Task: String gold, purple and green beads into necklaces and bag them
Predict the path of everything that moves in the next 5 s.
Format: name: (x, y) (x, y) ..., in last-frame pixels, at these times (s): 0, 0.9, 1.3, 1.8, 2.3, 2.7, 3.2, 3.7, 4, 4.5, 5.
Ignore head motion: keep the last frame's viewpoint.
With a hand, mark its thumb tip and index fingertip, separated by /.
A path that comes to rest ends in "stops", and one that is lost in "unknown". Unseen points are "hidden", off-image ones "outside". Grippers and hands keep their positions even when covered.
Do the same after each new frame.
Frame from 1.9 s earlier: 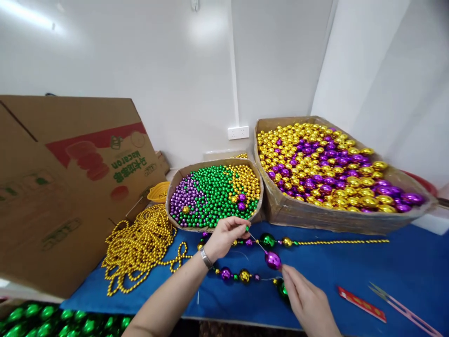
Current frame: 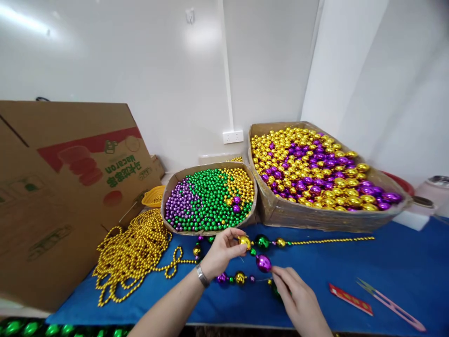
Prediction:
gold, purple and green bead necklace: (233, 262) (233, 261) (232, 261) (231, 262) (233, 262) (235, 261) (232, 257) (233, 254) stops
long threaded needle: (257, 256) (251, 233) (256, 231) (247, 236) (244, 236) (247, 238) hidden hidden hidden hidden hidden
large purple bead: (263, 263) (278, 266) (282, 264) (275, 267) (275, 265) (278, 267) (303, 260) (309, 264) (315, 256) (315, 258) (323, 262)
small green bead: (253, 252) (268, 254) (274, 252) (266, 256) (264, 254) (267, 256) (297, 252) hidden hidden hidden hidden
large gold bead: (244, 243) (260, 245) (264, 242) (255, 246) (255, 245) (259, 246) (295, 242) (306, 248) (314, 241) (311, 250) (331, 272)
small purple bead: hidden hidden hidden hidden (236, 229) (240, 229) (284, 240) (288, 242) (290, 243) (294, 245) (333, 285)
large green bead: (276, 289) (276, 289) (276, 289) (276, 289) (276, 289) (276, 289) (276, 289) (276, 289) (276, 289) (276, 289) (281, 272)
left hand: (248, 247)/(245, 234) (212, 215)/(215, 216) (190, 200)/(192, 200) (202, 211)/(202, 210) (234, 228)/(237, 225) (242, 230)/(243, 225) (287, 233)/(286, 230) (298, 238)/(299, 237) (305, 232)/(307, 230) (275, 243)/(281, 227) (271, 273)/(278, 262)
right hand: (275, 276)/(269, 271) (285, 268)/(281, 259) (291, 270)/(287, 259) (282, 270)/(279, 260) (284, 269)/(281, 261) (287, 269)/(284, 260) (307, 260)/(305, 254) (314, 264)/(313, 257) (318, 260)/(317, 250) (319, 259)/(313, 243) (326, 256)/(320, 245)

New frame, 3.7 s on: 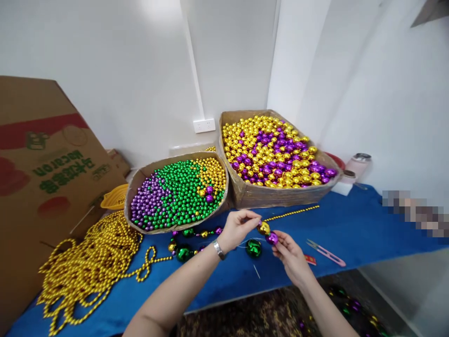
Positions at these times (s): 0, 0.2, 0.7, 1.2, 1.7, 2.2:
large purple bead: (272, 239) (276, 232) (273, 234) (280, 236) (283, 232) (269, 249)
large gold bead: (264, 228) (268, 222) (265, 229) (283, 245) (286, 239) (262, 243)
small purple bead: (252, 224) (254, 225) (257, 227) (287, 253) (289, 243) (258, 238)
large green bead: (253, 248) (253, 248) (253, 248) (250, 251) (241, 250) (224, 252)
left hand: (261, 219)/(262, 218) (264, 214)/(267, 211) (240, 228)/(246, 212) (242, 254)/(248, 242) (223, 243)/(219, 243) (236, 244)/(238, 232)
right hand: (275, 239)/(275, 232) (277, 234)/(277, 226) (276, 234)/(272, 222) (282, 230)/(278, 221) (285, 230)/(286, 225) (268, 248)/(271, 245)

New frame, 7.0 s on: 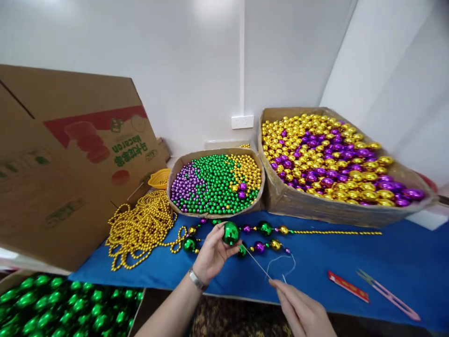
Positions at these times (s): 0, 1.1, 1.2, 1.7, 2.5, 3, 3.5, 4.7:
long threaded needle: (256, 261) (266, 263) (266, 265) (264, 268) (266, 235) (265, 234) (259, 235) (273, 233)
large green bead: (231, 233) (236, 247) (236, 250) (249, 257) (286, 255) (286, 253) (278, 253) (288, 275)
small gold bead: hidden hidden hidden hidden hidden hidden (249, 221) (281, 248)
left hand: (223, 230)/(226, 225) (233, 253)/(238, 231) (237, 257)/(240, 231) (253, 264)/(251, 242) (230, 207)/(232, 208) (239, 207)/(241, 205) (248, 220)/(250, 217) (252, 199)/(251, 194)
right hand: (282, 296)/(269, 281) (305, 285)/(285, 270) (306, 285)/(284, 269) (284, 284)/(271, 273) (294, 271)/(289, 272) (293, 272)/(286, 274) (288, 271)/(280, 269) (289, 255)/(279, 249)

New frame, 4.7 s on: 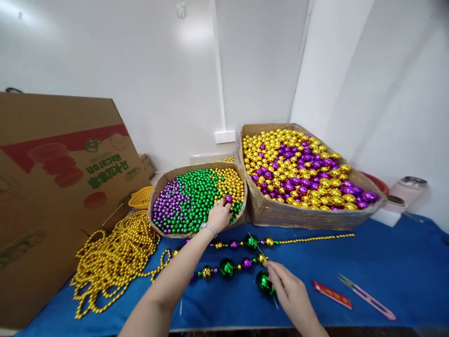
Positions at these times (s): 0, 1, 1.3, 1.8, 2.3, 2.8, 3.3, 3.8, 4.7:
long threaded needle: (257, 248) (250, 259) (250, 260) (253, 264) (247, 248) (248, 245) (244, 248) (243, 248) (258, 247)
small gold bead: (265, 263) hidden hidden hidden hidden hidden hidden hidden (287, 286)
large purple bead: (227, 202) (231, 231) (232, 233) (237, 241) (254, 257) (261, 264) (259, 266) (258, 265) (272, 261)
small green bead: hidden hidden hidden hidden hidden hidden hidden (227, 222) (249, 234)
left hand: (236, 214)/(235, 208) (226, 222)/(230, 227) (227, 226)/(230, 229) (236, 237)/(235, 235) (233, 237)/(235, 232) (196, 210)/(198, 208) (210, 221)/(214, 218) (225, 221)/(228, 218) (253, 237)/(251, 229)
right hand: (273, 270)/(264, 265) (267, 282)/(258, 277) (266, 283)/(257, 280) (265, 281)/(256, 277) (269, 280)/(261, 273) (270, 279)/(264, 271) (269, 280)/(261, 273) (270, 280)/(261, 275) (287, 278)/(277, 269)

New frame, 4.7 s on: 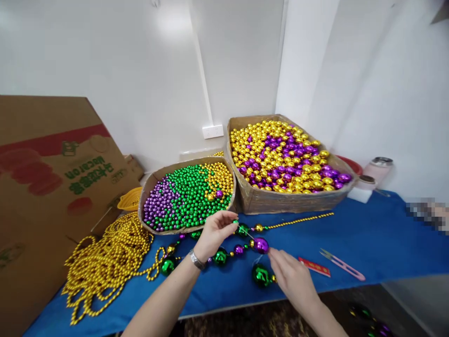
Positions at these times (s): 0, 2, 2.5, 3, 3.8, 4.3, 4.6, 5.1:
gold, purple and green bead necklace: (217, 249) (225, 248) (212, 249) (210, 250) (210, 253) (206, 252) (208, 248) (212, 245)
long threaded needle: (248, 234) hidden (332, 214) (321, 209) (379, 211) (371, 168) (365, 136) (369, 182)
large green bead: (262, 275) (262, 275) (262, 275) (255, 269) (247, 262) (242, 258) (245, 259) (249, 261)
large purple bead: (260, 245) (268, 255) stops
small green bead: (236, 223) (297, 245) (297, 245) (276, 259) (279, 259) (276, 252) (275, 247) (275, 247)
left hand: (240, 225)/(239, 218) (229, 268)/(229, 246) (183, 266)/(195, 253) (269, 275)/(275, 258) (279, 268)/(284, 259) (284, 265)/(284, 260) (308, 217)/(312, 220) (302, 214)/(298, 221)

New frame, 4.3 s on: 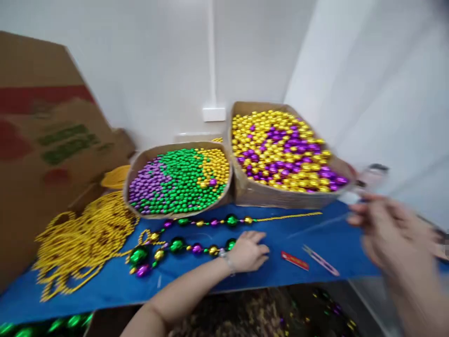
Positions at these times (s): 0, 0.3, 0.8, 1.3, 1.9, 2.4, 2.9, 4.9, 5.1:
gold, purple and green bead necklace: (195, 237) (200, 235) (206, 232) (214, 223) (219, 232) (217, 231) (201, 238) (193, 257) (189, 252)
long threaded needle: (399, 172) (417, 130) (387, 185) (350, 235) hidden hidden (359, 248) stops
large green bead: (231, 246) (233, 248) (238, 252) stops
left hand: (271, 257)/(272, 252) (307, 217)/(309, 219) (299, 212)/(294, 218) (284, 200)/(278, 205) (283, 199)/(277, 204) (273, 195)/(267, 201) (293, 218)/(284, 224) unknown

